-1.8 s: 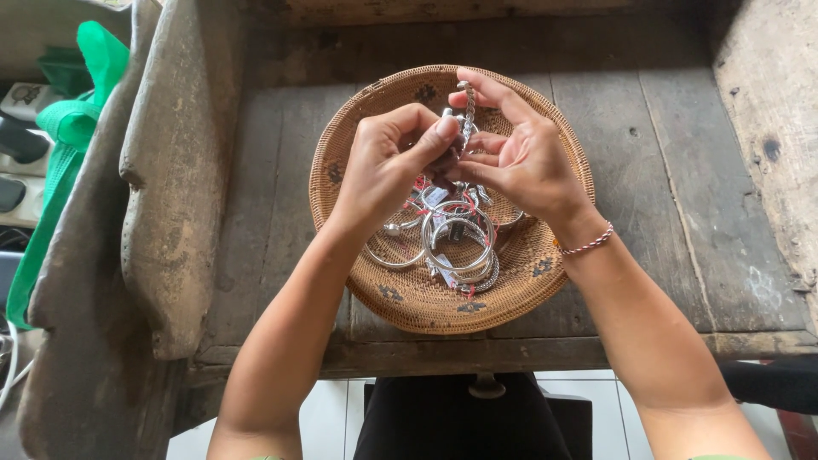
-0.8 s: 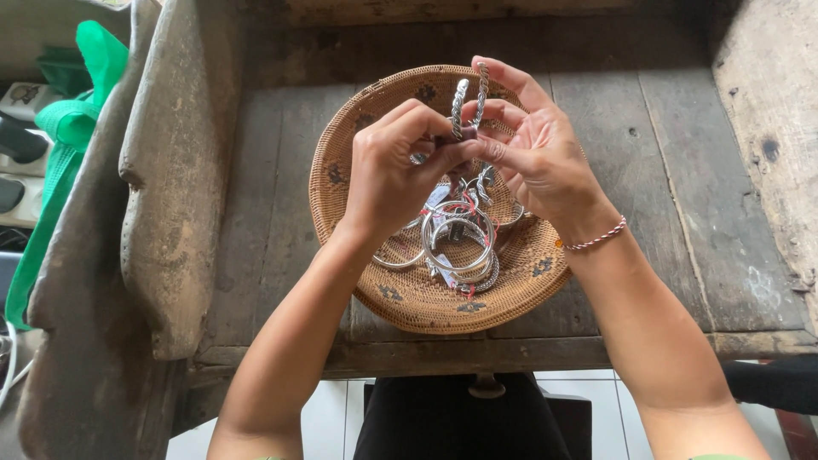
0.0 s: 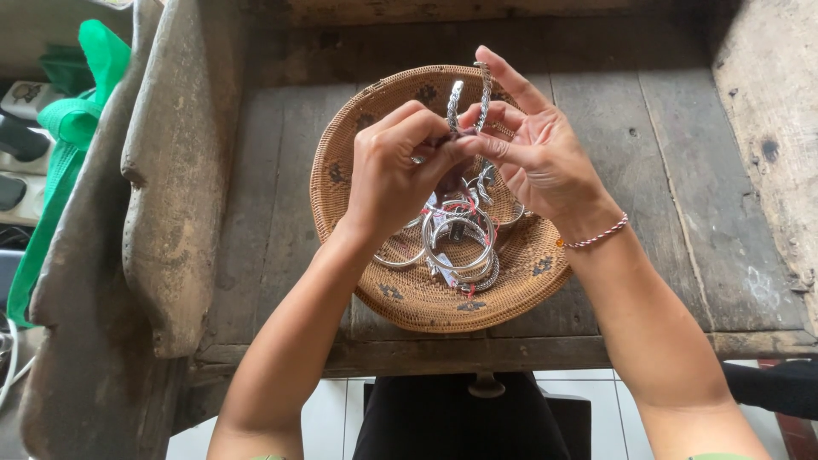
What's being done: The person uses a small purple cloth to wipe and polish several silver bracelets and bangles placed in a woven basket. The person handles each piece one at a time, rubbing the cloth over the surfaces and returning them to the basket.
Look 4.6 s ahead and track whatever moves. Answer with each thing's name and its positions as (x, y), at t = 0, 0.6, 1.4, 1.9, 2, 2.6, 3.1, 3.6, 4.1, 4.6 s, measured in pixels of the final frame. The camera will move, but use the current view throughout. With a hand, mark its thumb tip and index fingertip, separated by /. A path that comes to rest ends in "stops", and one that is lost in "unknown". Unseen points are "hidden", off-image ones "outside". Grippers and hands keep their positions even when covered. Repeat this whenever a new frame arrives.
small purple cloth: (454, 172) (438, 107) (458, 140) (458, 150) (459, 146) (465, 149) (462, 136) (461, 140) (462, 149) (459, 149)
braided silver cuff bracelet: (477, 105) (496, 133) (464, 172) (460, 165) (461, 168) (458, 163) (460, 164) (462, 160) (456, 158) (469, 167)
left hand: (478, 145)/(444, 152) (425, 115)/(441, 75) (447, 132)/(459, 115) (444, 146)/(450, 126) (444, 140)/(450, 121) (447, 149)/(448, 136) (444, 123)/(460, 110) (454, 136)/(463, 103) (445, 149)/(454, 126) (455, 129)/(457, 120)
right hand: (473, 148)/(483, 54) (471, 130)/(465, 88) (452, 172)/(448, 137) (450, 171)/(446, 166) (451, 175)/(448, 173) (453, 171)/(448, 171) (446, 162)/(451, 166) (453, 161)/(453, 160) (447, 161)/(449, 167) (453, 167)/(448, 174)

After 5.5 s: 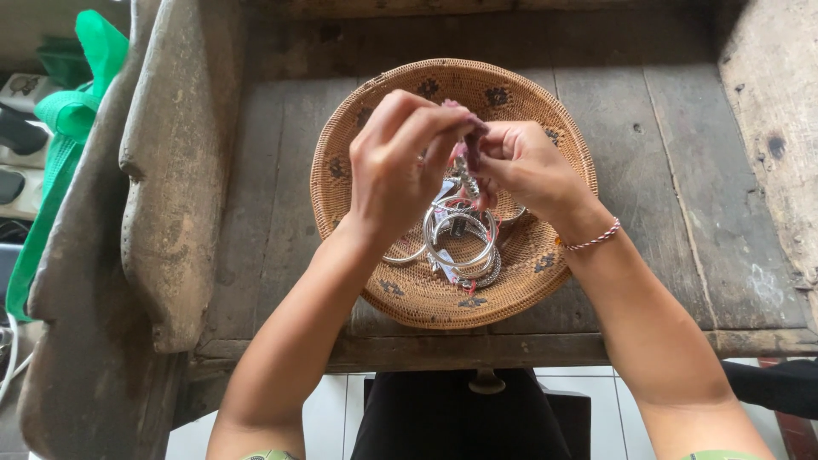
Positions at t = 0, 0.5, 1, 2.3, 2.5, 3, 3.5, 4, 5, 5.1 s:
small purple cloth: (469, 133) (469, 156) (451, 179) (443, 138) (440, 143) (441, 151) (436, 151) (427, 143) (435, 168) (438, 173)
braided silver cuff bracelet: (463, 164) (495, 113) (481, 118) (477, 113) (478, 110) (469, 116) (467, 116) (450, 141) (456, 145) (470, 140)
left hand: (465, 121)/(469, 112) (485, 157)/(495, 110) (477, 138)/(466, 152) (459, 129)/(457, 134) (458, 120)/(456, 139) (460, 120)/(446, 161) (453, 114)/(451, 150) (437, 103)/(427, 155) (457, 124)/(451, 163) (467, 133)/(458, 170)
right hand: (451, 158)/(457, 167) (495, 126)/(487, 123) (472, 116)/(471, 101) (446, 158)/(473, 71) (445, 164)/(475, 68) (442, 160)/(468, 80) (444, 162)/(468, 79) (429, 184)/(437, 100) (448, 131)/(441, 110) (462, 120)/(445, 110)

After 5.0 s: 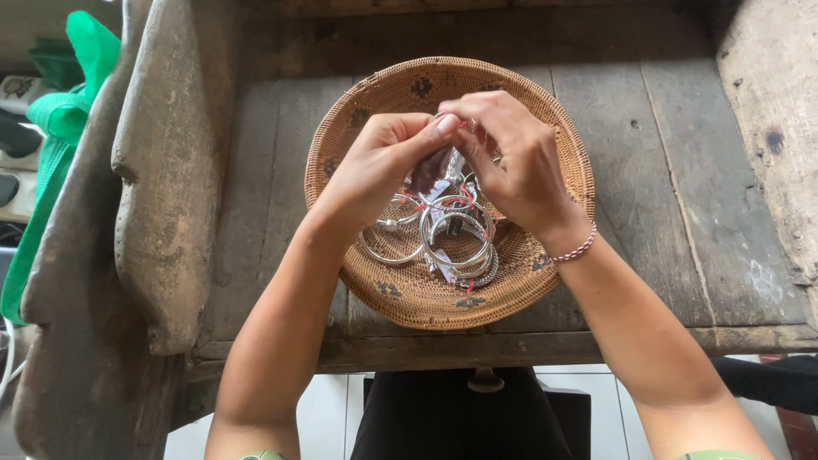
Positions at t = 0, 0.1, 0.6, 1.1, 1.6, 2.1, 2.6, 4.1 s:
small purple cloth: (432, 166) (436, 171) (437, 168) (436, 160) (456, 140) (455, 155) (462, 167) (451, 142)
braided silver cuff bracelet: (454, 143) (468, 138) (461, 138) (461, 140) (479, 122) (467, 122) (468, 131) (478, 114)
left hand: (454, 122)/(449, 161) (464, 131)/(456, 168) (462, 125)/(456, 165) (453, 116)/(450, 158) (468, 124)/(474, 148) (466, 126)/(464, 169) (459, 141)/(455, 168) (464, 138)/(462, 139)
right hand: (445, 128)/(438, 108) (459, 117)/(442, 107) (455, 131)/(439, 122) (466, 120)/(446, 102) (478, 108)/(464, 112) (458, 116)/(451, 104) (460, 127)/(449, 104) (477, 104)/(478, 53)

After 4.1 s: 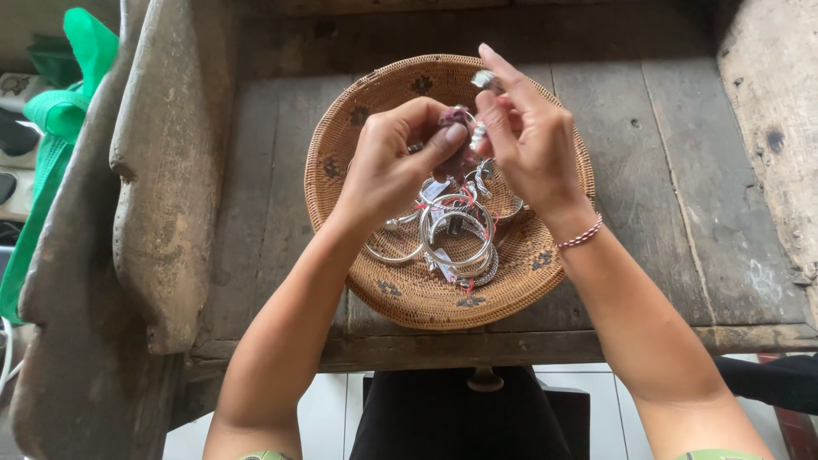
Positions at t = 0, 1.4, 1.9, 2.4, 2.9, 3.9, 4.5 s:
small purple cloth: (454, 138) (450, 129) (453, 128) (451, 135) (444, 119) (469, 121) (458, 121)
braided silver cuff bracelet: (481, 110) (477, 98) stops
left hand: (467, 134)/(464, 135) (459, 130)/(466, 108) (463, 137)/(469, 107) (465, 143)/(468, 109) (447, 112)/(446, 79) (479, 134)/(480, 119) (479, 132)/(458, 141)
right hand: (480, 100)/(482, 49) (451, 150)/(484, 49) (453, 147)/(488, 45) (450, 148)/(488, 46) (451, 151)/(494, 40) (465, 151)/(484, 46) (468, 153)/(476, 52)

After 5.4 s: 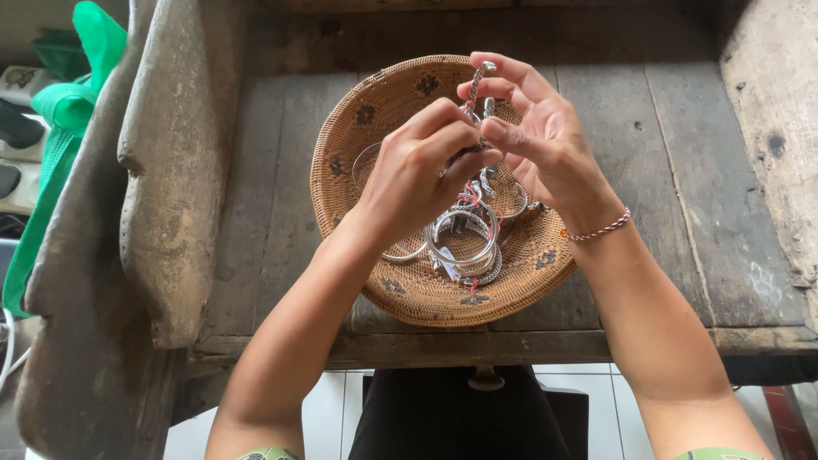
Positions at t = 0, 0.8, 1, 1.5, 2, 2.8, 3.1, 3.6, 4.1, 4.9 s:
small purple cloth: (463, 151) (458, 152) (460, 152) (458, 131) (456, 108) (460, 109) (462, 119) (449, 139) (457, 155) (455, 147)
braided silver cuff bracelet: (476, 102) (473, 103) (472, 101) (485, 120) (482, 129) (484, 142) (471, 132) (468, 114) stops
left hand: (497, 154)/(477, 149) (495, 155)/(471, 149) (495, 160)/(462, 152) (499, 162)/(488, 156) (449, 102)/(460, 85) (453, 111)/(450, 117) (447, 114)/(448, 118) (467, 147)/(473, 142) (462, 138)/(468, 139) (470, 152)/(472, 145)
right hand: (487, 126)/(476, 60) (485, 131)/(474, 61) (480, 136)/(476, 55) (498, 114)/(468, 85) (498, 111)/(463, 87) (495, 129)/(454, 121) (483, 160)/(462, 101) (482, 142)/(471, 86) (477, 143)/(463, 91) (478, 138)/(475, 86)

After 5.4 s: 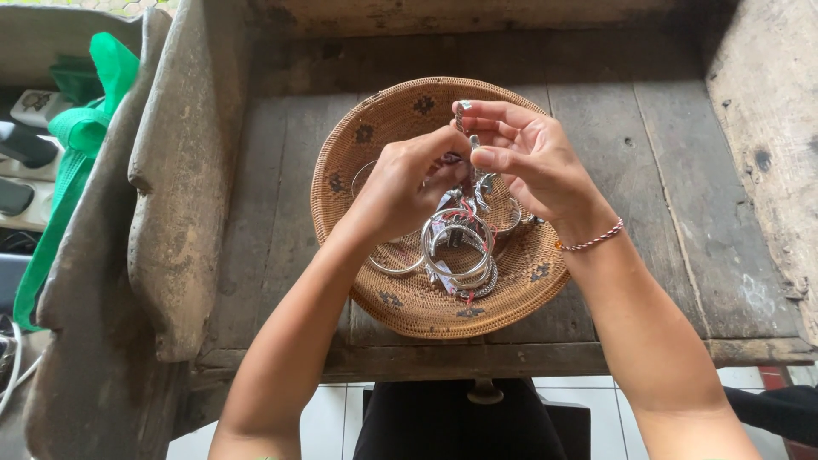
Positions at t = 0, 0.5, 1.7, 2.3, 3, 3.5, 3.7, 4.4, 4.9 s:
small purple cloth: (454, 162) (450, 163) (453, 132) (452, 143) (453, 142) (453, 134) (454, 137) (448, 125) (446, 125)
braided silver cuff bracelet: (464, 133) (464, 131) (461, 137) (466, 138) (459, 147) (462, 156) stops
left hand: (464, 172)/(471, 164) (457, 163)/(466, 161) (443, 129)/(457, 125) (439, 130)/(447, 134) (451, 149)/(448, 145) (438, 127)/(442, 131) (446, 141)/(440, 137) (452, 125)/(444, 124) (450, 128)/(440, 127)
right hand: (473, 155)/(465, 107) (473, 159)/(468, 101) (470, 174)/(459, 94) (482, 154)/(452, 112) (468, 171)/(448, 113) (480, 181)/(449, 138) (469, 192)/(449, 130) (457, 185)/(450, 104) (469, 146)/(452, 118)

